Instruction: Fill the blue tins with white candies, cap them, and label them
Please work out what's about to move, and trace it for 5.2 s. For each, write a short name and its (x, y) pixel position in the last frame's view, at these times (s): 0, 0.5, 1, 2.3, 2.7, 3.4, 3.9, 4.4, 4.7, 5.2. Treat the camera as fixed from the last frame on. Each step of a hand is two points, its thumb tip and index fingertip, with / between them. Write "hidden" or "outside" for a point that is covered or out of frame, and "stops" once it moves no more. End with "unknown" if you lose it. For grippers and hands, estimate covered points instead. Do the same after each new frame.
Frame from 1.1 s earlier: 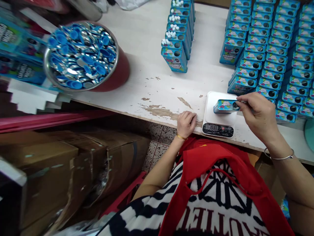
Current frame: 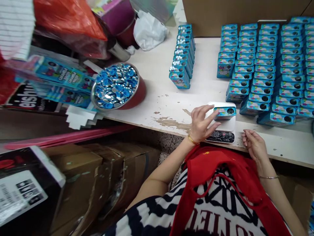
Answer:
blue candy tin: (225, 113) (210, 75) (224, 72) stops
blue candy tin: (180, 79) (180, 79) (180, 79) (180, 79) (180, 79) (224, 112) (223, 116) (224, 114) (222, 112) (222, 112)
handful of white candies: hidden hidden hidden hidden hidden (237, 126) (234, 127) (242, 127) (248, 130) (246, 132)
left hand: (219, 124)/(218, 111) (211, 81)/(211, 72) (209, 73)/(208, 63) (197, 112)/(194, 111) (189, 120)/(188, 118) (222, 121)/(220, 104) (220, 122)/(228, 119) (223, 119)/(223, 110) (223, 120)/(220, 108) (191, 108)/(193, 109)
right hand: (246, 132)/(244, 131) (246, 133)/(244, 132) (247, 133)/(245, 132) (245, 133)/(244, 131) (240, 114)/(240, 116) (241, 117)/(238, 120) (236, 120)/(237, 118) (244, 122)/(243, 119) (251, 125)/(249, 123) (248, 126)/(245, 124)

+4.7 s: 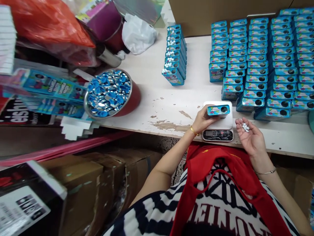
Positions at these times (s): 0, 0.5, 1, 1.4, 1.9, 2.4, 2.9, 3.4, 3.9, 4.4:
blue candy tin: (218, 111) (218, 111) (218, 111) (218, 111) (218, 111) (218, 111) (218, 111) (221, 117) (219, 115) (211, 102)
handful of white candies: (245, 127) (244, 129) (241, 122) (243, 122) (246, 123) (249, 123) (237, 127) (234, 127) (239, 124) hidden
left hand: (220, 119)/(216, 107) (187, 110)/(189, 110) (190, 112)/(190, 111) (190, 113)/(190, 112) (191, 114)/(190, 112) (191, 114)/(191, 112) (211, 120)/(204, 103) (215, 122)/(221, 118) (216, 119)/(215, 112) (212, 108)/(207, 100)
right hand: (248, 122)/(245, 120) (245, 123)/(242, 121) (241, 117)/(239, 114) (223, 105)/(219, 103) (225, 101)/(221, 98) (248, 120)/(247, 114) (236, 120)/(234, 118) (234, 119)/(233, 119) (238, 117)/(236, 114) (246, 112)/(242, 107)

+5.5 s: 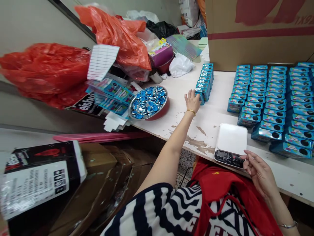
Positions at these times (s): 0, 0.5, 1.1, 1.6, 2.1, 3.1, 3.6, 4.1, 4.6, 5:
blue candy tin: (199, 97) (240, 131) (236, 134) stops
handful of white candies: hidden hidden hidden (252, 159) (242, 154) (261, 166) (254, 163) (247, 160) (245, 161) (244, 161)
left hand: (202, 101)/(199, 98) (238, 134)/(236, 134) (214, 128)/(213, 124) (218, 134)/(219, 129) (233, 138)/(234, 134) (218, 126)/(217, 126) (232, 145)/(234, 134) (236, 144)/(238, 129) (244, 156)/(244, 153) (245, 144)/(243, 144)
right hand: (249, 155)/(245, 151) (256, 158)/(252, 154) (256, 158)/(255, 153) (251, 154)/(249, 150) (241, 148)/(238, 145) (259, 159)/(257, 154) (253, 156)/(249, 151) (247, 154)/(241, 148) (249, 152)/(244, 149) (246, 151)/(240, 148)

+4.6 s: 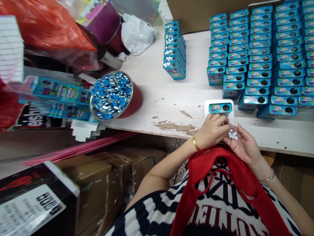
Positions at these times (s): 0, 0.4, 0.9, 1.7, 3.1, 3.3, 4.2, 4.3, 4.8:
blue candy tin: (220, 108) (220, 108) (211, 87) (214, 82) stops
blue candy tin: (174, 70) (174, 70) (174, 70) (174, 65) (218, 111) stops
handful of white candies: (233, 135) (232, 135) (237, 135) (249, 131) (246, 132) (242, 131) (219, 128) (218, 128) (235, 131)
left hand: (230, 130)/(231, 127) (229, 119)/(228, 118) (216, 92)/(213, 82) (184, 71)/(177, 72) (200, 112)/(200, 106) (206, 116)/(206, 109) (214, 112)/(213, 113) (217, 118)/(216, 119) (218, 117)/(219, 117)
right hand: (236, 125)/(230, 123) (233, 125)/(226, 123) (238, 125)/(230, 124) (250, 124)/(245, 121) (246, 125)/(241, 123) (242, 123)/(237, 121) (217, 118)/(212, 120) (217, 117)/(213, 118) (234, 122)/(230, 121)

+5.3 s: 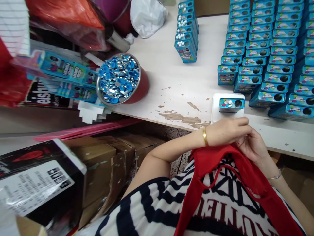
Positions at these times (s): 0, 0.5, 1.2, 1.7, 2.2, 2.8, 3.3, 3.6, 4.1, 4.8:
blue candy tin: (232, 104) (232, 104) (232, 104) (232, 104) (232, 104) (234, 105) (235, 99) (228, 83) (230, 72) (227, 78)
left hand: (246, 134)/(245, 135) (232, 105)/(233, 100) (231, 104)/(228, 105) (221, 93)/(223, 90) (221, 94)/(222, 91) (230, 116)/(232, 103) (236, 105)/(240, 84) (229, 90)/(232, 71) (223, 82)/(228, 67) (226, 85)/(226, 74)
right hand: (241, 123)/(241, 124) (243, 120)/(238, 120) (248, 119)/(243, 118) (249, 120)/(244, 119) (249, 121)/(243, 120) (245, 122)/(240, 121) (249, 122)/(243, 121) (249, 122)/(244, 121) (249, 120)/(244, 120) (250, 119)/(245, 119)

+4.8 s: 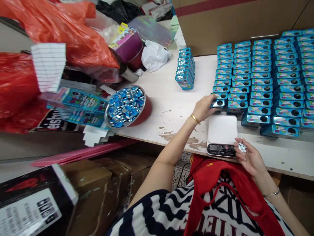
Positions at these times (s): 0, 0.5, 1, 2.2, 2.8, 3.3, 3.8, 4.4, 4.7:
blue candy tin: (184, 81) (183, 76) (186, 90) (194, 125) (194, 125) (194, 125) (194, 126) (195, 123) (195, 122)
handful of white candies: (242, 148) (248, 144) (237, 141) (238, 148) (239, 146) (223, 157) (199, 145) (201, 138) (202, 135)
left hand: (218, 108)/(217, 100) (190, 82)/(188, 76) (187, 93)/(187, 92) unknown
right hand: (242, 139)/(238, 139) (247, 137)/(244, 134) (231, 134)/(228, 134) (236, 141)/(233, 141) (238, 138)/(235, 141) (222, 148)/(221, 147) (200, 136)/(195, 137) unknown

